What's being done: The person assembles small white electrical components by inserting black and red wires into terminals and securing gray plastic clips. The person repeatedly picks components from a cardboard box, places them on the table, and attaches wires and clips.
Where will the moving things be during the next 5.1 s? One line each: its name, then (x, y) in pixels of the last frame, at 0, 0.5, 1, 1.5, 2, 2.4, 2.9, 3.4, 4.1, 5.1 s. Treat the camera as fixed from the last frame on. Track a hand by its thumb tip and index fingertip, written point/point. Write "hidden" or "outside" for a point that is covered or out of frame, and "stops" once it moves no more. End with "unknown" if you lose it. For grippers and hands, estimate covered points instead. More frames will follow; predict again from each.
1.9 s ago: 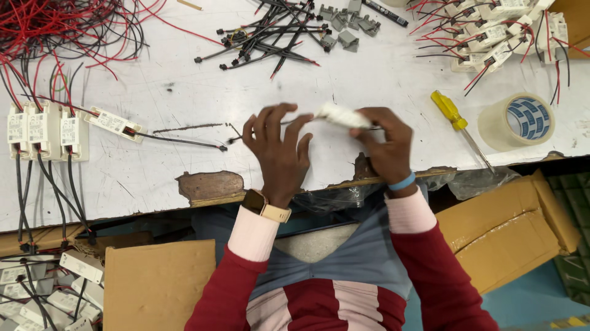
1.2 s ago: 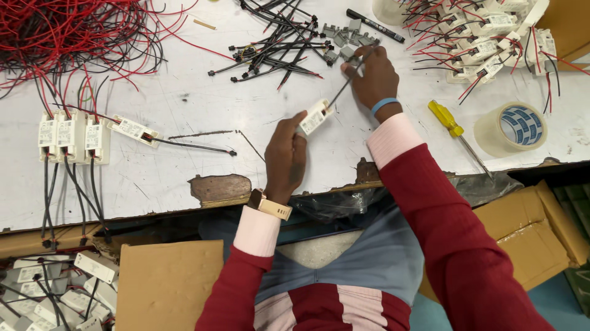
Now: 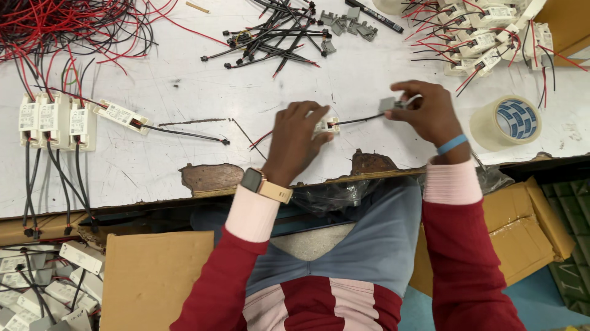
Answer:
gray plastic clip: (402, 104) (390, 113) (379, 124) (333, 126) (335, 128) (334, 129) (336, 128) (337, 128) (338, 129) hidden
left hand: (327, 139)/(326, 111) (334, 137)/(329, 116) (333, 140)/(326, 116) (337, 139)/(326, 114) (332, 145)/(326, 119) (330, 144)/(324, 119) (327, 149)/(323, 117) (327, 143)/(320, 116) (330, 147)/(326, 121) (333, 149)/(323, 128)
right hand: (389, 114)/(395, 95) (391, 110)/(396, 103) (375, 121)/(373, 110) (330, 141)/(330, 115) (332, 146)/(332, 123) (332, 147)/(332, 123) (366, 81)/(370, 62) (309, 63)/(303, 43) (351, 37)/(338, 41) (327, 138)/(333, 127)

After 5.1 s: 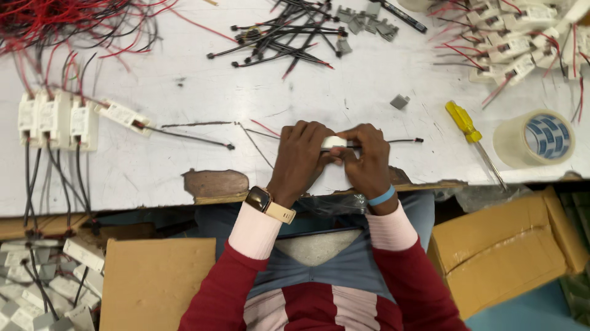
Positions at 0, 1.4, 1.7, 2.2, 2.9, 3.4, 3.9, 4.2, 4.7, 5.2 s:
white wired driver module: (125, 117) (125, 117) (125, 117) (125, 117) (125, 117) (265, 118) (281, 142) (281, 147) (278, 141) (278, 140)
gray plastic clip: (399, 102) (399, 102) (399, 102) (399, 102) (399, 102) (387, 104) (376, 107) (370, 120) (291, 140) (294, 140)
left hand: (341, 160)/(332, 138) (55, 323)/outside outside/(56, 322) (87, 325)/(48, 307) (37, 228)/(19, 223) (251, 143)/(247, 110) (293, 153)/(298, 146) (293, 148)/(294, 138) (274, 151)/(281, 116) (286, 153)/(286, 130)
right hand: (337, 147)/(343, 137) (333, 140)/(332, 132) (331, 135)/(333, 129) (331, 121)/(334, 117) (337, 145)/(340, 142) (358, 140)/(374, 124) (363, 112)/(370, 100) (356, 123)/(360, 112) (289, 150)/(289, 130) (292, 152)/(290, 133)

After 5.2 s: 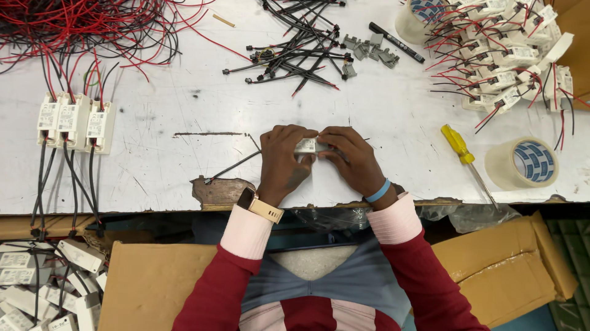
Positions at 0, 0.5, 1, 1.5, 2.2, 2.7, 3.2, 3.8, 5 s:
white wired driver module: (306, 145) (303, 150) (307, 149) (305, 148) (316, 144) (321, 149) (325, 145) (321, 150) (343, 156)
left hand: (312, 157)/(315, 135) (314, 163)/(314, 138) (318, 163)/(308, 141) (318, 160)/(305, 144) (331, 166)/(317, 134) (332, 168)/(316, 141) (340, 175)/(316, 137) (337, 172)/(314, 154) (329, 165)/(330, 147)
right hand: (320, 156)/(320, 138) (322, 158)/(322, 140) (339, 116)/(343, 99) (293, 75)/(297, 57) (329, 152)/(324, 133) (325, 154)/(327, 135) (328, 153)/(327, 135) (323, 154)/(328, 140) (382, 71)/(386, 64)

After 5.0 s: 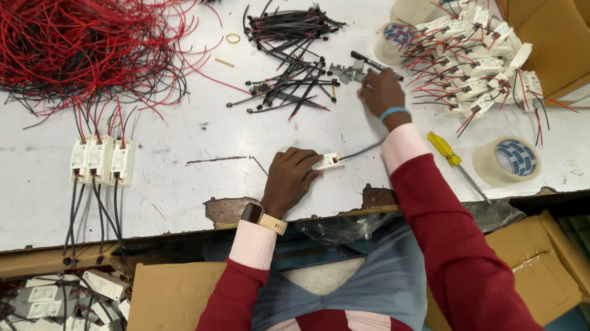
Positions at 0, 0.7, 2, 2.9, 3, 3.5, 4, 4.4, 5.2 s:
white wired driver module: (327, 162) (312, 158) (309, 158) (319, 159) (330, 166) (317, 167) (324, 172) (327, 168) (331, 175)
gray plastic clip: hidden (341, 145) (327, 156) (337, 158) (348, 166) (345, 167) (343, 167) (341, 168) (342, 175)
left hand: (320, 175)/(320, 158) (322, 171)/(315, 150) (322, 172)/(316, 150) (328, 174)/(320, 157) (336, 176)/(330, 161) (337, 177)/(322, 163) (334, 185)/(323, 166) (338, 180)/(325, 162) (349, 191)/(331, 167)
right hand: (363, 89)/(366, 83) (332, 150)/(332, 142) (327, 168)/(324, 149) (322, 80)/(320, 67) (318, 81)/(315, 66) (322, 160)/(328, 151) (338, 180)/(337, 163) (338, 179)/(342, 156) (336, 189)/(340, 162)

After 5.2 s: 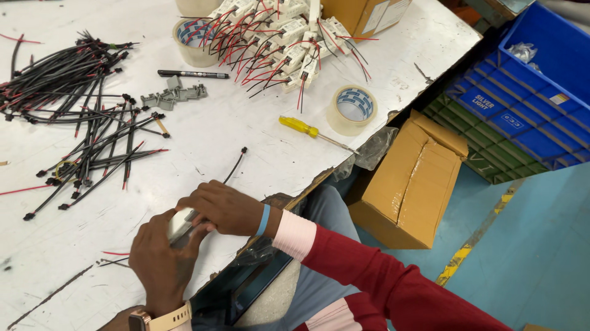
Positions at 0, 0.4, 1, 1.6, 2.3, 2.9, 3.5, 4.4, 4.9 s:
white wired driver module: (180, 224) (175, 227) (132, 315) hidden hidden hidden hidden hidden hidden
white wired driver module: outside outside outside outside outside (129, 276) (116, 282) (111, 283) (112, 280)
white wired driver module: outside outside outside outside outside (137, 294) (143, 289) (160, 259) (160, 259)
gray plastic clip: (192, 215) (185, 217) (140, 288) hidden hidden hidden hidden hidden hidden
gray plastic clip: hidden hidden hidden hidden hidden (173, 115) (162, 177) (174, 201) (175, 203)
left hand: (210, 224)/(175, 215) (204, 222)/(173, 217) (163, 295)/(124, 287) outside outside (183, 242)/(151, 234) (171, 240)/(155, 234) (145, 243)/(147, 235) (146, 243)/(148, 233)
right hand: (195, 232)/(178, 207) (192, 230)/(182, 214) (191, 188)/(196, 163) (202, 187)/(194, 186) (189, 199)/(189, 195) (165, 128)/(167, 121) (164, 174)/(154, 171) (186, 210)/(165, 195) (186, 211)/(169, 195)

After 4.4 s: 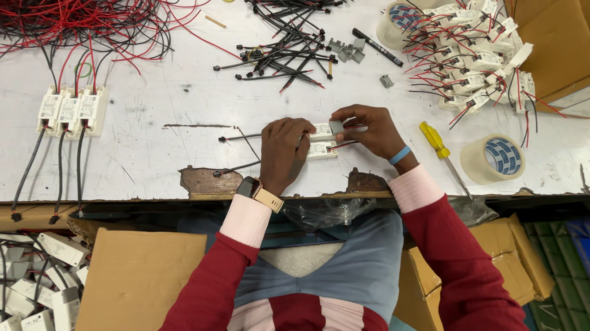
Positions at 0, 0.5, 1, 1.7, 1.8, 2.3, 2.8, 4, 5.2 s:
white wired driver module: (318, 131) (319, 131) (323, 130) (324, 130) (324, 130) (327, 130) (329, 133) (322, 132) (289, 125)
left hand: (306, 137)/(311, 133) (307, 137)/(312, 133) (310, 139)/(313, 125) (312, 138)/(314, 126) (312, 138)/(314, 125) (313, 137)/(316, 124) (315, 139)/(317, 127) (312, 131)/(306, 126) (281, 121)/(285, 117)
right hand: (339, 140)/(335, 118) (339, 140)/(338, 120) (372, 32)/outside (351, 81)/(348, 69) (341, 128)/(336, 109) (346, 141)/(337, 122) (367, 55)/(388, 20) (332, 137)/(337, 122) (376, 97)/(383, 84)

